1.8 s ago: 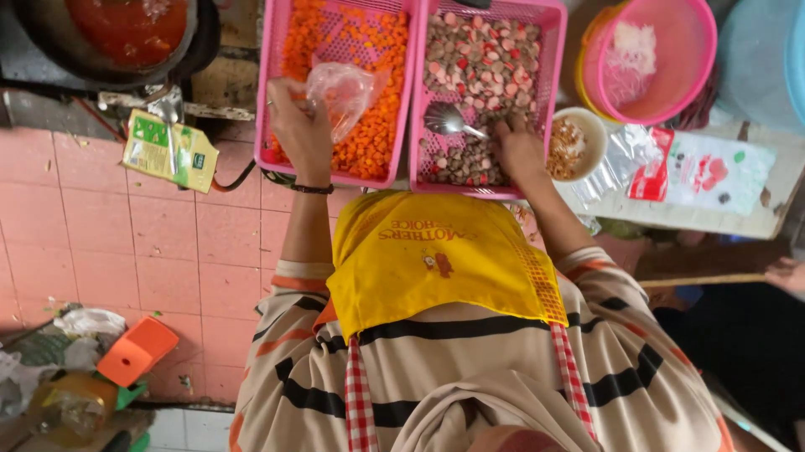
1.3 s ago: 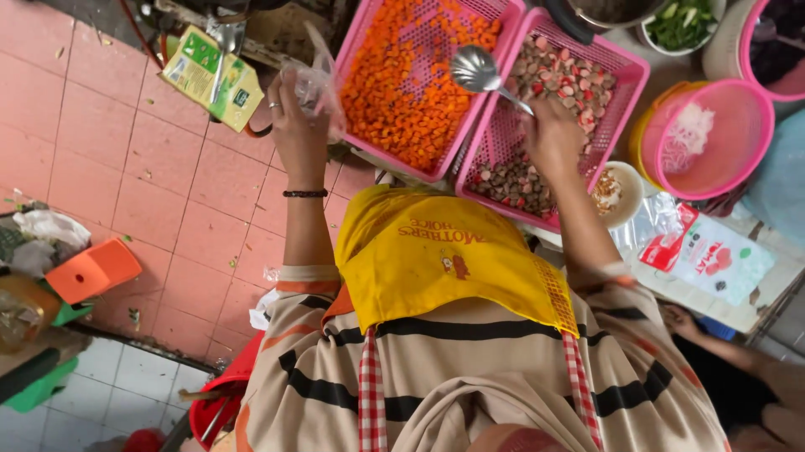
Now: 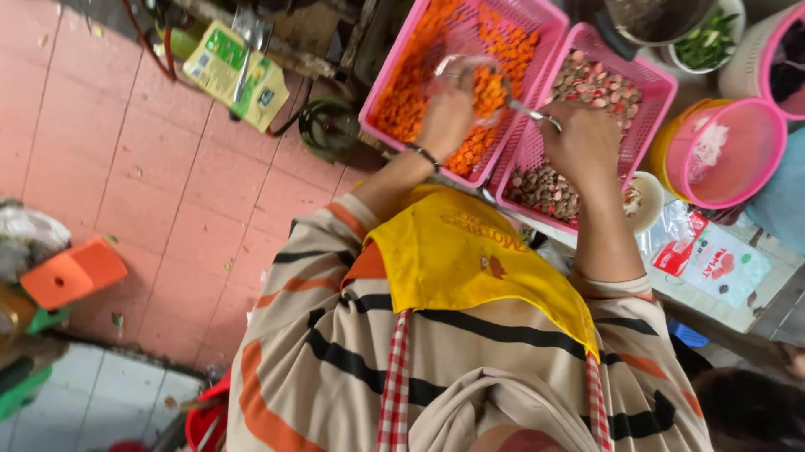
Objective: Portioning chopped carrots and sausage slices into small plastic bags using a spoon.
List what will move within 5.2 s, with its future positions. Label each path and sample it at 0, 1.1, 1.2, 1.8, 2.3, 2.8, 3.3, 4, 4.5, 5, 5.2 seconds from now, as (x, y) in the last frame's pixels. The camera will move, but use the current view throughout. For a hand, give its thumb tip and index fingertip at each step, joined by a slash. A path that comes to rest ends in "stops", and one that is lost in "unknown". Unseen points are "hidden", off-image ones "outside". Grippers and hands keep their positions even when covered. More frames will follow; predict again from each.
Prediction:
metal serving spoon: (513, 104) (448, 120) (461, 120) (515, 119) (562, 118) (526, 183) (506, 196) (506, 198) (531, 191) (508, 168) (498, 165)
small clear plastic bag: (468, 85) (396, 67) (397, 67) (457, 104) (437, 121) (453, 127) (448, 130) (454, 134) (457, 137) (473, 151) (477, 145)
left hand: (467, 103)/(460, 61) (378, 81)/(379, 35) (378, 82)/(381, 36) (445, 120)/(454, 78) (418, 133)/(432, 93) (434, 137)/(452, 96) (433, 133)/(448, 104) (434, 142)/(454, 108) (439, 148)/(457, 113) (456, 167)/(473, 120) (459, 158)/(480, 114)
right hand: (536, 127)/(535, 119) (473, 136)/(471, 128) (485, 136)/(483, 128) (502, 143)/(495, 126) (577, 157)/(571, 146) (563, 196)/(559, 186) (529, 204)/(520, 200) (533, 210)/(525, 204) (558, 206)/(551, 201) (543, 199)/(537, 185) (529, 212)/(523, 186)

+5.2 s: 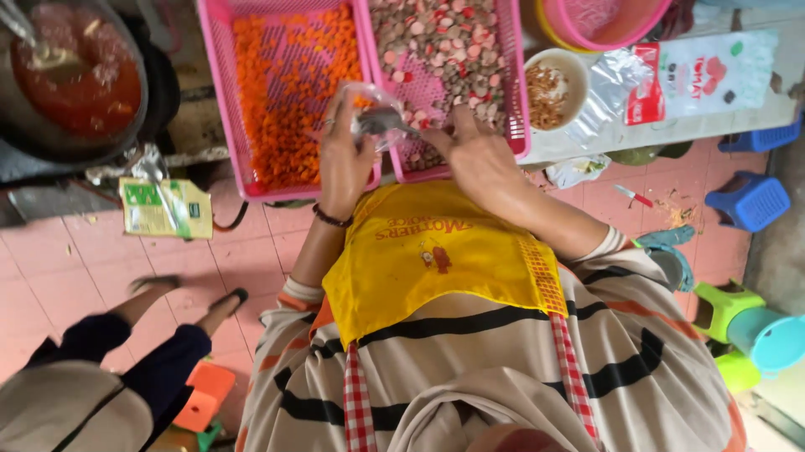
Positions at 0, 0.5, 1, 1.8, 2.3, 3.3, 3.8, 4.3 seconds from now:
metal serving spoon: (399, 124) (593, 77) (538, 87) (466, 75) outside outside outside (427, 10)
small clear plastic bag: (371, 116) (431, 92) (439, 96) (430, 81) (397, 61) (387, 48) (373, 51) (392, 127)
left hand: (366, 136)/(350, 87) (410, 116)/(414, 54) (421, 106)/(423, 67) (425, 97)/(413, 57) (387, 87)/(374, 37) (382, 70)/(359, 25) (371, 76)/(347, 32) (389, 141)/(374, 110)
right hand: (458, 150)/(436, 130) (624, 81)/(619, 79) (569, 96)/(564, 91) (514, 95)/(503, 86) outside outside outside (465, 4)/(458, 5)

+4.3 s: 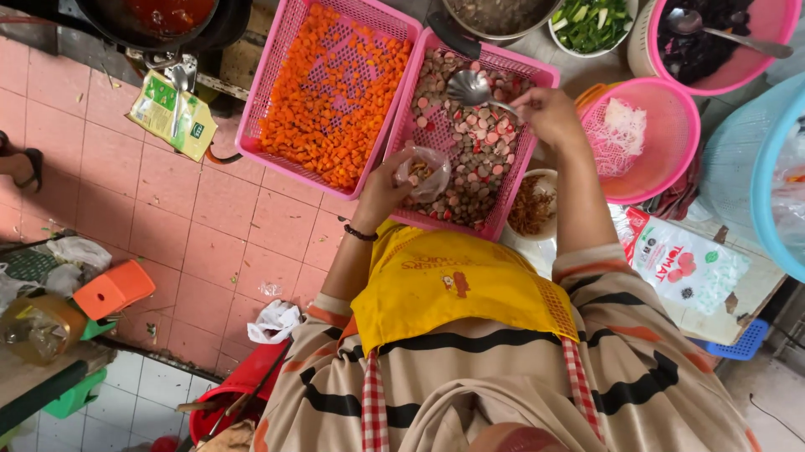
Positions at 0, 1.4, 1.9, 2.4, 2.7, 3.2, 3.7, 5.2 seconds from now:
metal serving spoon: (489, 99) (502, 109) (570, 176) (618, 224) (640, 246) (626, 231) (667, 205) (396, 69)
small clear plastic bag: (421, 173) (438, 167) (677, 179) hidden hidden hidden hidden hidden
small clear plastic bag: hidden hidden hidden hidden hidden hidden (604, 202) (381, 128)
left hand: (414, 183)/(413, 153) (421, 184)/(437, 147) (496, 194)/(527, 165) (509, 195)/(535, 166) (506, 194)/(531, 168) (530, 214)/(561, 190) (561, 207)/(574, 186) (361, 134)/(349, 126)
right hand: (520, 109)/(515, 107) (503, 166)/(516, 153) (733, 174)/(739, 177) unknown

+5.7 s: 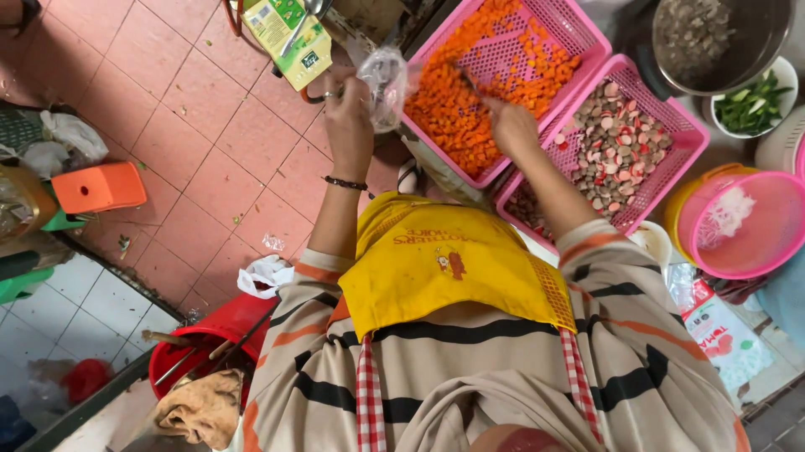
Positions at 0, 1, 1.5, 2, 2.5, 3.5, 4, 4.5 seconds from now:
metal serving spoon: (470, 85) (537, 134) (523, 125) (481, 163) (514, 164) (583, 174) (560, 195) (534, 206)
small clear plastic bag: (384, 85) (458, 88) (487, 100) (472, 86) (479, 92) (491, 127) (512, 128) (508, 134)
left hand: (356, 99)/(358, 84) (441, 96)/(454, 67) (469, 107)/(490, 71) (448, 95)/(458, 58) (447, 104)/(471, 59) (469, 139)/(492, 91) (484, 141)/(514, 97) (478, 142)/(511, 98)
right hand: (501, 108)/(491, 94) (561, 160)/(552, 145) (554, 163)/(541, 133) (501, 173)/(493, 162) (531, 186)/(526, 178) (598, 203)/(594, 191) (585, 223)/(576, 210) (554, 218)/(541, 208)

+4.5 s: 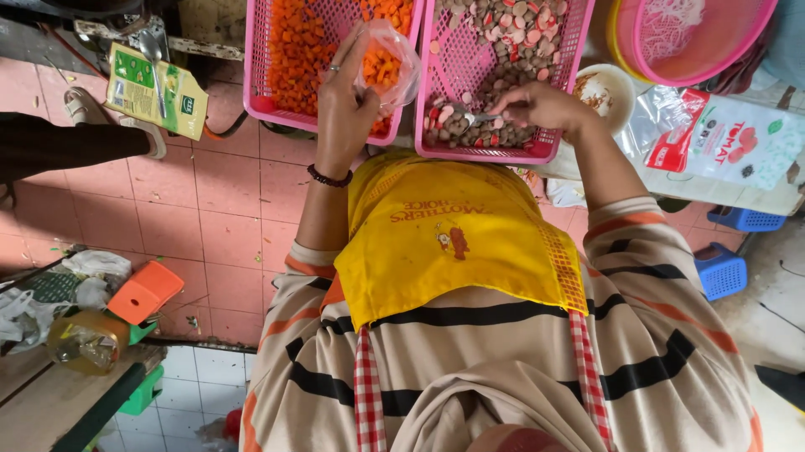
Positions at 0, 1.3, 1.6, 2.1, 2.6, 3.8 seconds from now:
metal serving spoon: (481, 118) outside outside outside outside (483, 29)
small clear plastic bag: (386, 67) (468, 38) (447, 53) (442, 51) stops
left hand: (366, 91)/(362, 28) (450, 71)/outside (441, 70)/(433, 19) (429, 61)/(427, 15) (422, 69)/(422, 18) (431, 71)/(419, 18)
right hand: (506, 120)/(489, 116) outside outside outside outside (532, 44)/(517, 32)

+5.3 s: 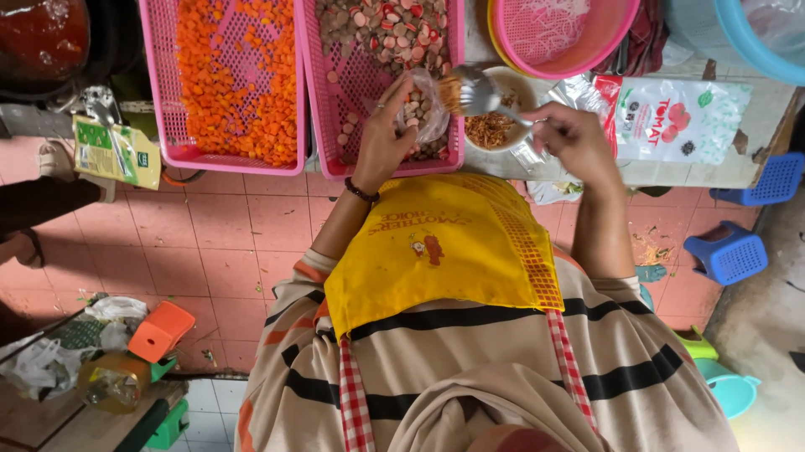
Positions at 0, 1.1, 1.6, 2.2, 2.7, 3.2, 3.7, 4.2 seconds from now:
metal serving spoon: (497, 107) (465, 103) outside (781, 72) (616, 96) (633, 93) (623, 52) outside
small clear plastic bag: (421, 107) (428, 105) (537, 91) hidden hidden hidden hidden hidden
small clear plastic bag: hidden hidden hidden hidden hidden hidden (552, 79) (435, 58)
left hand: (412, 126)/(409, 71) (412, 122)/(418, 64) (465, 140)/(492, 81) (456, 114)/(470, 62) (485, 117)/(511, 70) (471, 124)/(490, 92) (542, 95)/(540, 56) (429, 63)/(438, 71)
right hand: (534, 125)/(523, 118) (498, 134)/(495, 120) (579, 66)/(587, 64) (765, 68)/(754, 92) (620, 119)/(634, 104) (619, 125)/(624, 126) (560, 85)/(564, 91) (577, 34)/(577, 32)

